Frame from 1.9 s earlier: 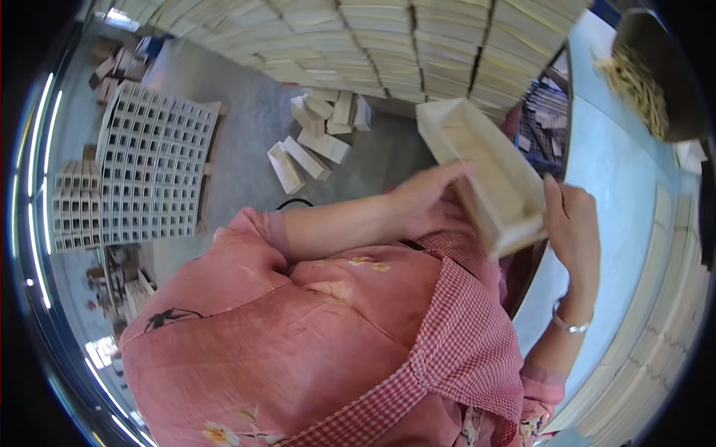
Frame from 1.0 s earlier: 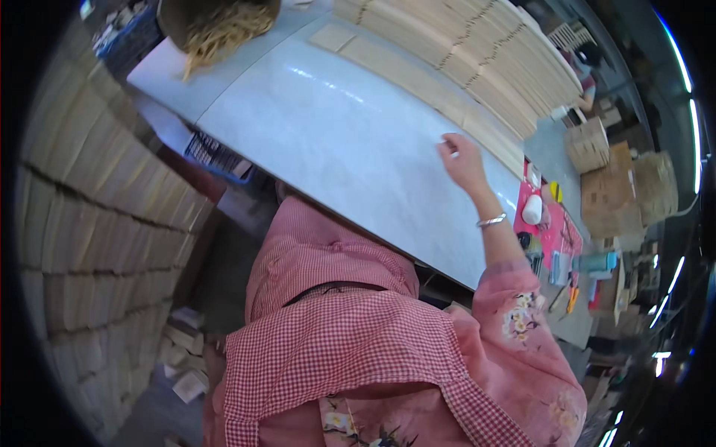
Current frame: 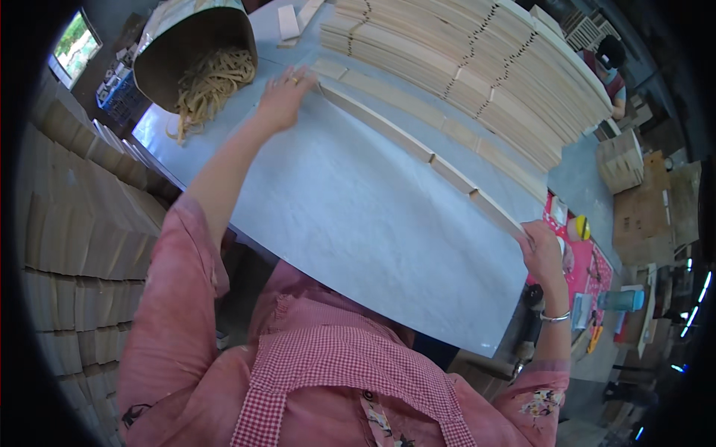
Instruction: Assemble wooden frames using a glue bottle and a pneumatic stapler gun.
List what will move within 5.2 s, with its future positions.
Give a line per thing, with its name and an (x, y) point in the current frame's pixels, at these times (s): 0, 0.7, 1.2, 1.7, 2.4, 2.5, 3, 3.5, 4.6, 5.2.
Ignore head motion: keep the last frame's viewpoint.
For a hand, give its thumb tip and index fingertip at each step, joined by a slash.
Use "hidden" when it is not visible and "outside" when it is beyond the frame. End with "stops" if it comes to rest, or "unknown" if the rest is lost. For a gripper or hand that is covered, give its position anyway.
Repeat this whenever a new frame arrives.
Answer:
grooved wooden strip that folds into a frame: (423, 153) (382, 154) (387, 194) (388, 196) (392, 199) (391, 199) (387, 208) (378, 221) (391, 218) (395, 215)
tan rubber band: hidden hidden hidden hidden hidden hidden hidden hidden (307, 195) (347, 220)
left hand: (291, 99)/(307, 78) (277, 169)/(281, 159) (316, 183)/(318, 174) (317, 183)/(316, 171) (305, 233)/(309, 177) (305, 231)/(309, 177) (315, 239)/(310, 182) (318, 247)/(314, 188) (313, 249)/(306, 181) (317, 245)/(315, 187)
right hand: (520, 244)/(522, 235) (460, 249)/(454, 236) (374, 238)/(385, 229) (372, 234)/(384, 229) (312, 227)/(331, 223) (307, 225)/(327, 224) (325, 240)/(308, 231) (255, 123)/(241, 109) (314, 195)/(317, 196) (326, 281)/(330, 276)

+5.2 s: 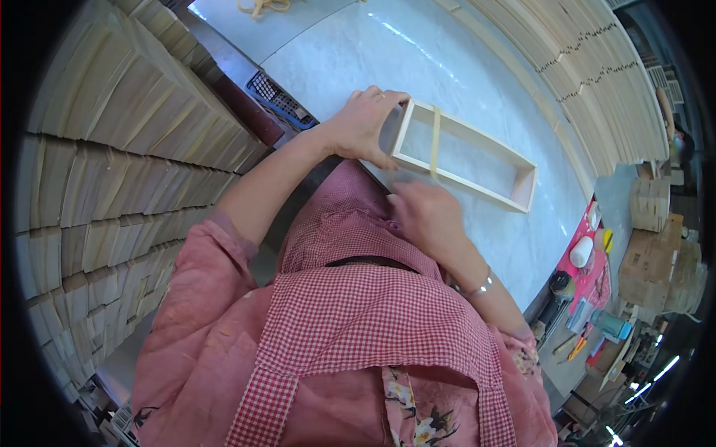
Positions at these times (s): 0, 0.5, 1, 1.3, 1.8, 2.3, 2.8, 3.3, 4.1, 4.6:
grooved wooden strip that folds into a frame: (465, 156) (452, 154) (467, 185) (479, 206) (457, 162) (446, 171) (444, 169) (452, 152) (475, 151) (469, 144)
tan rubber band: (435, 143) (466, 125) (482, 156) (497, 182) (481, 135) hidden hidden hidden hidden hidden
white glue bottle with red nozzle: (581, 251) (581, 251) (581, 251) (581, 251) (581, 251) (581, 251) (581, 251) (586, 246) (591, 230) (491, 171)
left hand: (389, 161)/(405, 100) (379, 163)/(396, 103) (397, 175)/(424, 121) (406, 188)/(437, 138) (392, 131)/(398, 116) (380, 140)/(383, 131) (376, 141)/(385, 123) (380, 84)/(368, 103) (456, 186)/(479, 172) (455, 205)/(473, 190)
right hand: (397, 202)/(402, 197) (527, 194)/(532, 173) (534, 230)/(536, 219) (542, 240)/(542, 236) (521, 220)/(524, 208) (509, 231)/(516, 213) (518, 228)/(523, 212) (578, 232)/(590, 235) (589, 238)/(595, 239) (499, 176)/(518, 158)

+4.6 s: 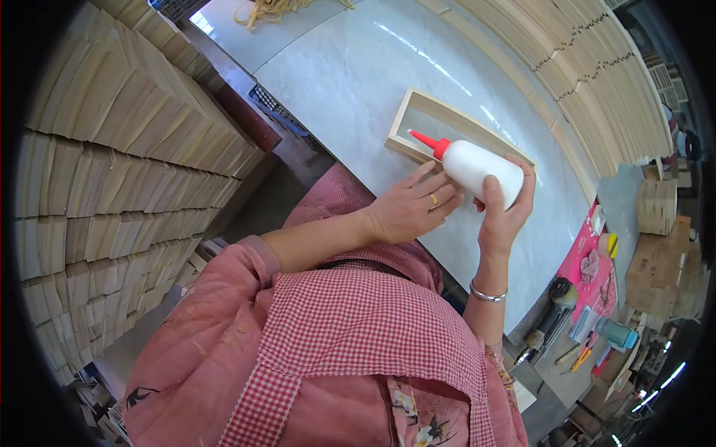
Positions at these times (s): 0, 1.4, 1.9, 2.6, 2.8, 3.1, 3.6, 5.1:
white glue bottle with red nozzle: (479, 172) (514, 157) (557, 202) (557, 251) (554, 254) (482, 202) (482, 199) (587, 251)
left hand: (445, 209)/(463, 194) (439, 217)/(446, 202) (434, 216)/(440, 201) (433, 213)/(440, 199) (430, 213)/(437, 199) (438, 218)/(447, 195) (439, 217)/(447, 194) (429, 184)/(464, 169)
right hand: (488, 178)/(510, 159) (507, 165)/(538, 153) (551, 205)/(576, 204) (551, 254)/(575, 252) (547, 259)/(572, 257) (475, 210)/(507, 195) (472, 205)/(508, 191) (581, 241)/(582, 250)

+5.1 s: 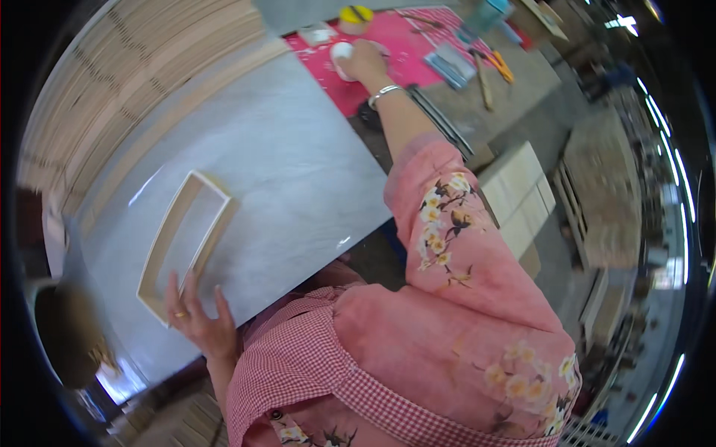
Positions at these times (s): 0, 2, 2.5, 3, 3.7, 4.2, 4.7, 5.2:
long thin wooden panel: hidden (526, 203) (318, 200) (199, 279) (171, 292) (180, 254) (188, 249) (188, 249)
small thin wooden panel: hidden hidden hidden (178, 360) (152, 347) (139, 349) (151, 332) (153, 312)
left hand: (210, 294)/(189, 273) (194, 304)/(170, 277) (210, 289)/(210, 259) (194, 355)/(186, 339) (163, 345)/(156, 334) (142, 345)/(141, 335) (157, 341)/(154, 330) (157, 324)/(147, 312)
right hand: (338, 61)/(353, 58) (532, 180)/(539, 192) (339, 213)/(301, 164) (209, 349)/(151, 348) (210, 272)/(150, 258) (219, 236)/(174, 209) (230, 232)/(180, 207) unknown

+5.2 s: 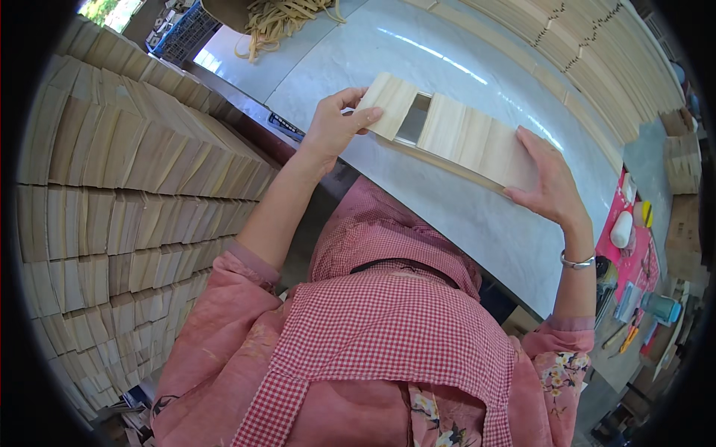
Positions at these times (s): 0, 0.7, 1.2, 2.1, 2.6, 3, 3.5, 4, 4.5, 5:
grooved wooden strip that folds into a frame: (442, 160) (442, 160) (442, 160) (448, 164) (446, 164) (452, 168) (452, 166) (455, 168) hidden hidden
small thin wooden panel: (386, 105) (391, 108) (402, 111) (400, 117) (383, 110) (377, 107) (375, 104) (371, 105) (386, 107) (382, 109)
left hand: (379, 114)/(375, 95) (376, 109)/(379, 104) (384, 111)/(382, 103) (393, 131)/(378, 105) (391, 151)/(370, 96) (395, 147)/(381, 94) (393, 144)/(381, 94) (398, 146)/(402, 93) (493, 191)/(505, 162) (495, 192)/(509, 163)

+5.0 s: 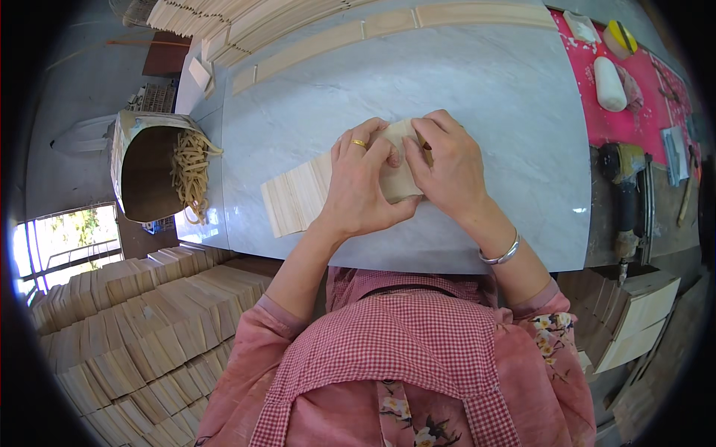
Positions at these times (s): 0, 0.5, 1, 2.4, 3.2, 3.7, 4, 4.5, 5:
long thin wooden panel: (358, 173) (362, 170) (362, 172) (370, 161) (373, 163) (373, 166) stops
yellow and black pneumatic stapler gun: (626, 193) (626, 193) (626, 193) (543, 213) (495, 210) (487, 186) (487, 184) (462, 130) (449, 120)
left hand: (409, 195)/(392, 165) (409, 193)/(390, 165) (412, 192)/(393, 165) (427, 172)/(413, 139) (428, 171)/(415, 139) unknown
right hand: (415, 142)/(415, 131) (449, 192)/(445, 183) (443, 192)/(442, 192) (534, 234)/(551, 219) (479, 228)/(497, 212) (472, 203)/(492, 189) (470, 202)/(492, 189) (454, 152)/(479, 146) (443, 141)/(468, 136)

